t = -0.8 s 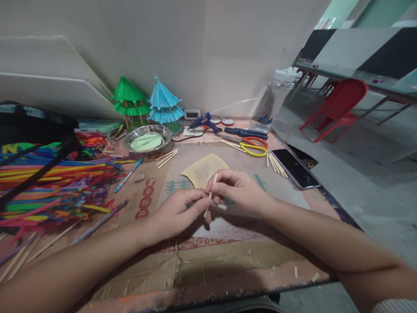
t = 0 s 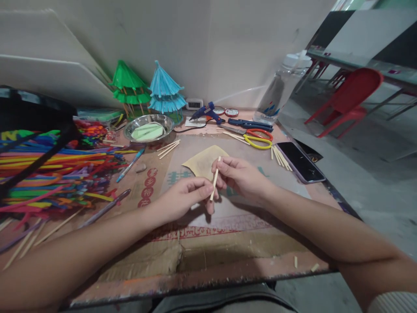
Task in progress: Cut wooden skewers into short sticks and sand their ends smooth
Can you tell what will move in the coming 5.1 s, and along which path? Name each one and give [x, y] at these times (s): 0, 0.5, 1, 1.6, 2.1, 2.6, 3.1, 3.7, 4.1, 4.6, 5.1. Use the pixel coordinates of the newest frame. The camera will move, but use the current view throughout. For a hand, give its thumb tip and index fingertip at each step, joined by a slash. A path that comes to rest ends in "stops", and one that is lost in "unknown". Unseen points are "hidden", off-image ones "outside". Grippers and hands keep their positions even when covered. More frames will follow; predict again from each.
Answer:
short wooden stick: [215, 179] [225, 160] [222, 165] [222, 167] [218, 181] [221, 156] [217, 166] [224, 149] [221, 161] [219, 169] [233, 160]
left hand: [218, 187]/[214, 200] [208, 182]/[207, 183] [204, 185]/[205, 178] [205, 185]/[205, 178] [205, 185]/[205, 179] [204, 185]/[205, 178] [205, 185]/[204, 178] [205, 184]/[204, 177] [209, 176]/[212, 182] [214, 188]/[219, 193] [216, 192]/[225, 194]
right hand: [216, 161]/[213, 171] [220, 164]/[218, 168] [216, 171]/[217, 176] [218, 172]/[218, 177] [219, 175]/[217, 179] [215, 164]/[214, 168] [215, 166]/[214, 169] [218, 151]/[221, 155] [217, 153]/[217, 164] [218, 158]/[222, 179] [228, 161]/[227, 163]

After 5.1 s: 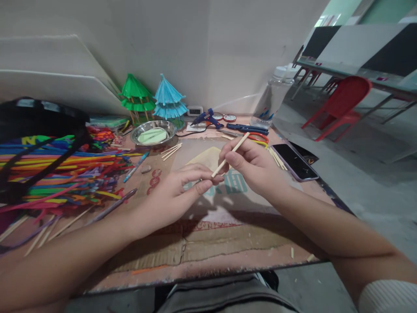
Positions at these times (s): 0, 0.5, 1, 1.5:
short wooden stick: [230, 155] [229, 159] [228, 150] [204, 169]
left hand: [216, 183]/[224, 186] [221, 193]/[230, 198] [210, 177]/[211, 172] [203, 181]/[200, 170]
right hand: [225, 153]/[225, 157] [228, 157]/[224, 167] [220, 150]/[221, 159] [203, 171]/[206, 174]

